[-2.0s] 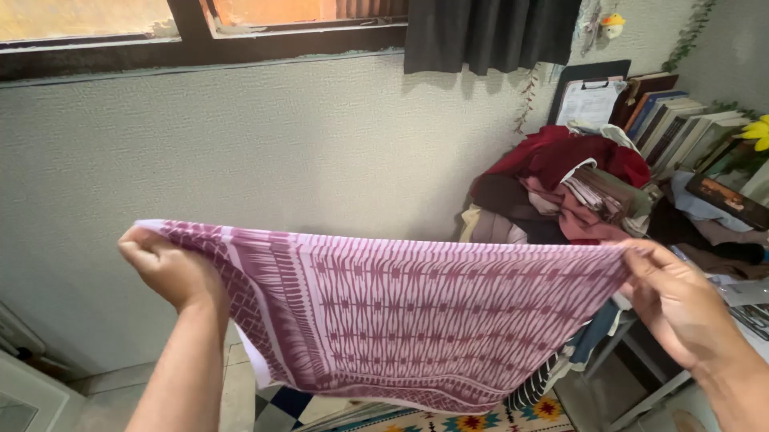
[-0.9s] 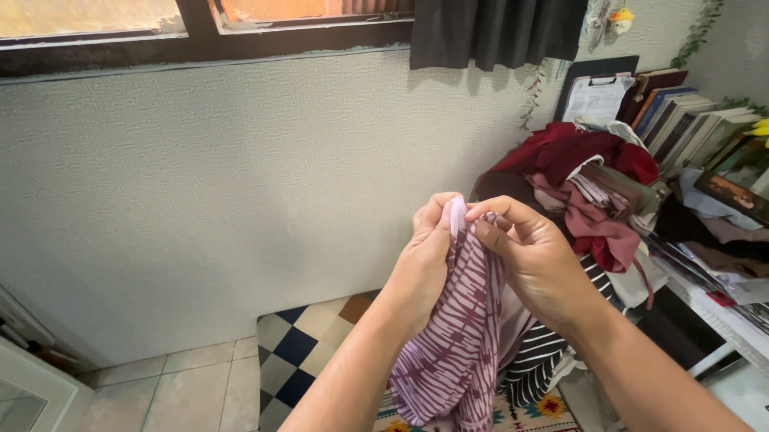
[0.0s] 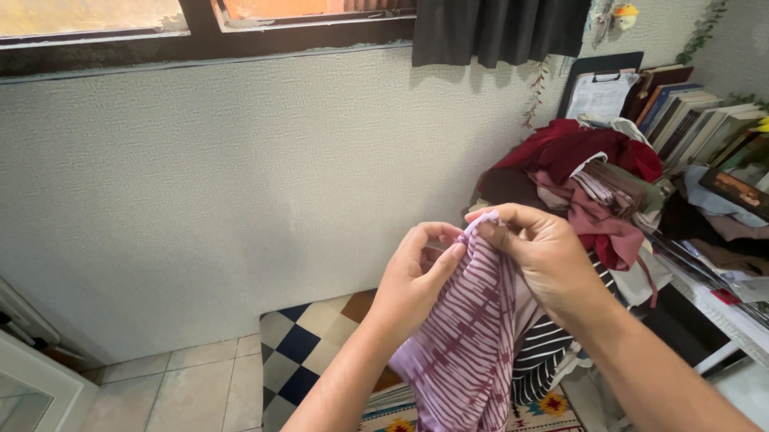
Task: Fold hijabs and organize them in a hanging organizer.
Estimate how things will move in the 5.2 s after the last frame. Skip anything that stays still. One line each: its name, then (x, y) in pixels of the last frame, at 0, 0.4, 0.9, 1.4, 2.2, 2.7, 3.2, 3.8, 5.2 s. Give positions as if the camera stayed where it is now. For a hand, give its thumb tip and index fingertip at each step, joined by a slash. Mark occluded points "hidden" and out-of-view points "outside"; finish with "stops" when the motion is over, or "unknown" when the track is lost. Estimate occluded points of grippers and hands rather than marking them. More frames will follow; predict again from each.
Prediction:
purple patterned hijab: (463, 330) (465, 324) (453, 310) (452, 314) (460, 300) (465, 334) (463, 336) (495, 338) (527, 328)
left hand: (463, 250)/(461, 235) (462, 275)/(462, 245) (404, 252)/(414, 250) (426, 262)/(408, 247) (363, 276)/(364, 258) (470, 260)/(452, 231) (476, 269)/(464, 244) (501, 301)/(489, 260) (462, 360)/(453, 344)
right hand: (485, 225)/(471, 224) (485, 219)/(471, 218) (505, 206)/(495, 205) (507, 206)/(496, 204) (525, 206)/(511, 203) (479, 239)/(468, 240) (486, 235)/(475, 234) (513, 231)/(502, 228) (609, 212)/(600, 207)

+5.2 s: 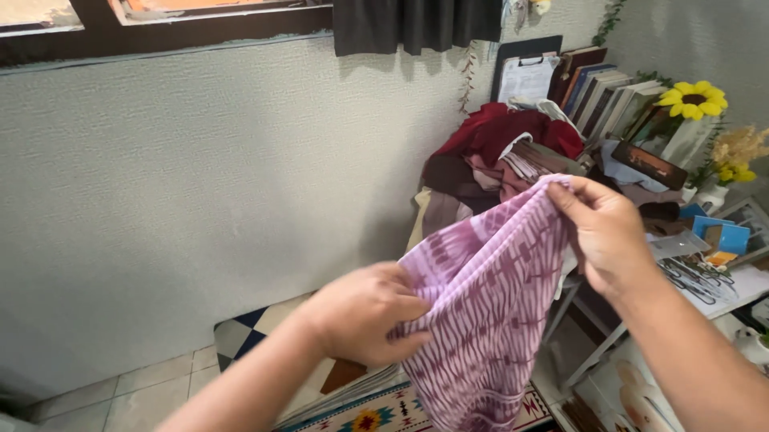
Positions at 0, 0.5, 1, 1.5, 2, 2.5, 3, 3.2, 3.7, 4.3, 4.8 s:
purple patterned hijab: (487, 306) (445, 309) (429, 300) (425, 315) (418, 326) (429, 293) (430, 312) (429, 322) (389, 306) (390, 328) (402, 305)
left hand: (426, 343)/(417, 328) (385, 271)/(377, 264) (350, 227)/(340, 212) (338, 254)/(337, 259) (420, 243)/(417, 239) (349, 248)/(348, 242) (338, 295)/(400, 285) (351, 287)/(380, 253) (366, 256)/(380, 242) (372, 277)/(363, 248) (359, 222)/(370, 202)
right hand: (556, 188)/(548, 184) (556, 203)/(547, 199) (539, 207)/(527, 208) (548, 232)/(539, 237) (442, 235)/(439, 232) (496, 214)/(488, 211) (504, 215)/(500, 211) (485, 224)/(479, 222) (418, 256)/(415, 243) (379, 287)/(376, 257) (427, 240)/(410, 236)

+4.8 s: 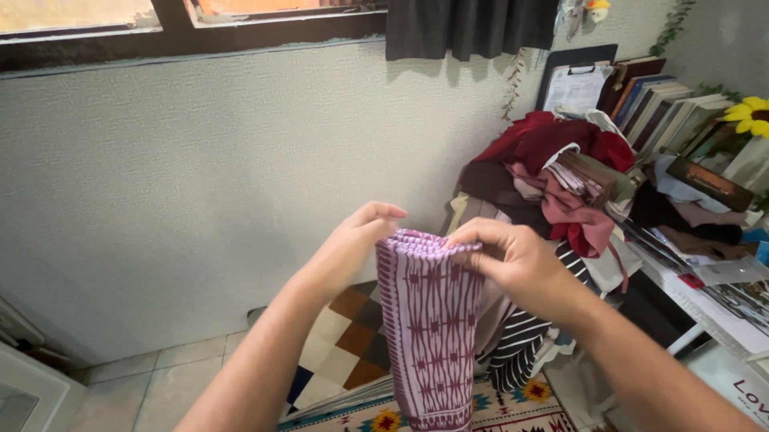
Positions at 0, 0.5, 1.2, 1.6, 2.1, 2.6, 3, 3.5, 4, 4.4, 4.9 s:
purple patterned hijab: (430, 326) (440, 316) (445, 284) (418, 301) (260, 403) outside outside outside outside outside outside
left hand: (390, 235)/(403, 213) (390, 258)/(404, 253) (416, 234)/(420, 231) (364, 246)/(379, 239) (148, 367)/(171, 346) outside outside outside unknown
right hand: (461, 260)/(443, 254) (469, 245)/(456, 242) (461, 199)/(441, 196) (420, 250)/(386, 243) (260, 353)/(249, 350) outside outside outside outside outside outside

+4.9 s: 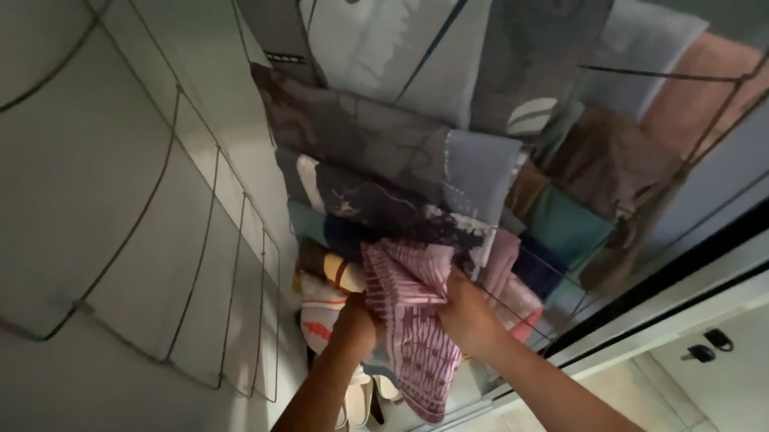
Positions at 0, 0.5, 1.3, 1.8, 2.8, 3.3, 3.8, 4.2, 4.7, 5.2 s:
purple patterned hijab: (415, 322) (463, 343) (496, 333) (445, 401) (439, 388) outside (438, 402) (437, 404) (431, 415) outside
tiered wire organizer with scarves: (384, 198) (408, 223) (414, 210) (402, 198) (426, 232) (421, 224) (432, 238) (427, 246) (423, 246) (424, 252)
left hand: (386, 306)/(377, 293) (373, 350)/(375, 326) (360, 392)/(367, 392) (356, 417)/(366, 397) (362, 414)/(378, 416) (382, 410)/(408, 394) (356, 406)/(376, 429) outside outside outside
right hand: (431, 303)/(430, 278) (496, 337)/(477, 307) (515, 296)/(496, 286) (454, 334)/(430, 284) (453, 320)/(433, 297) (430, 417)/(393, 375) (450, 340)/(431, 321) (453, 331)/(440, 320) (453, 368)/(466, 365) (439, 384)/(449, 390)

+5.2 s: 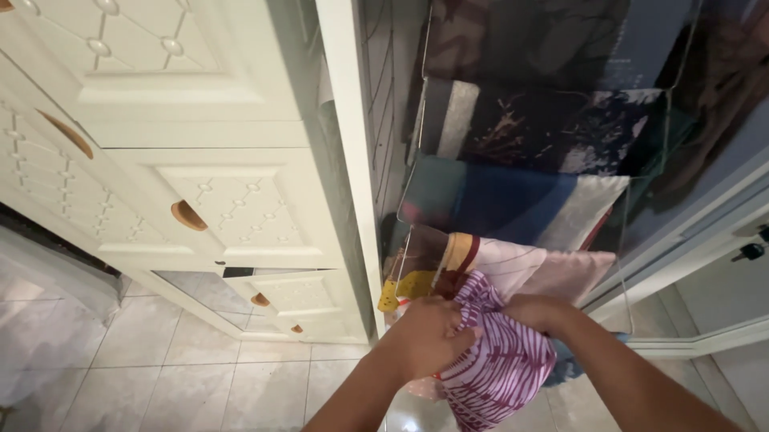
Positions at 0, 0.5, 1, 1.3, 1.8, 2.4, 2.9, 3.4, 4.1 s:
purple patterned hijab: (499, 358) (493, 361) (488, 366) (476, 364) (489, 351) (491, 364) (467, 350) (482, 374) (481, 363)
tiered wire organizer with scarves: (529, 168) (529, 175) (523, 172) (512, 172) (513, 176) (514, 175) (506, 176) (509, 177) (512, 179)
left hand: (479, 335)/(456, 335) (474, 315)/(454, 325) (469, 314)/(455, 322) (463, 300)/(451, 317) (465, 297)/(452, 313) (464, 304)/(445, 306) (449, 299)/(436, 288) (445, 301)/(439, 283) (449, 318)/(449, 305)
right hand: (498, 316)/(504, 326) (511, 305)/(518, 310) (460, 294)/(446, 301) (544, 294)/(539, 294) (493, 370)/(493, 351) (505, 327)/(492, 330) (476, 387)/(470, 367) (511, 345)/(496, 345) (535, 342)/(529, 348)

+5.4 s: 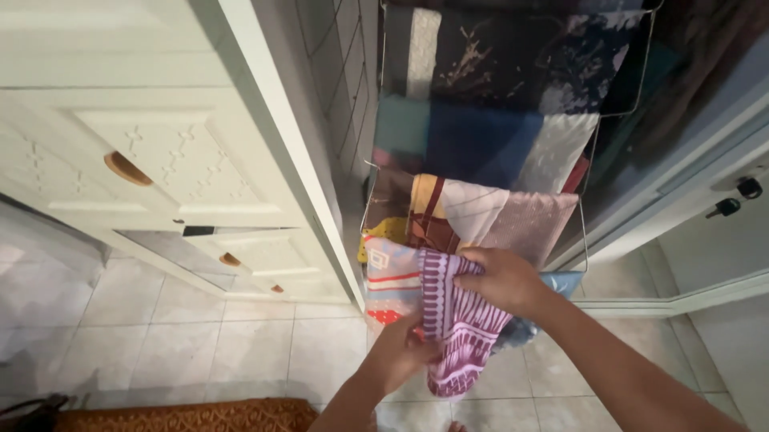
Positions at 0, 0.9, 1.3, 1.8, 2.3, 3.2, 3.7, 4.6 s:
purple patterned hijab: (459, 318) (470, 328) (484, 309) (490, 311) (524, 283) (522, 298) (628, 282) outside
tiered wire organizer with scarves: (487, 138) (514, 164) (517, 164) (512, 149) (516, 138) (600, 101) stops
left hand: (439, 345)/(438, 315) (448, 272)/(446, 235) (461, 268)/(448, 266) (441, 256)/(446, 245) (434, 254)/(439, 244) (461, 198)/(511, 216) (576, 268)/(561, 227) outside
right hand: (459, 283)/(456, 263) (475, 286)/(472, 265) (534, 304)/(556, 267) (513, 293)/(503, 288) (584, 251)/(562, 248) (551, 348)/(532, 329) (655, 282)/(639, 256) outside

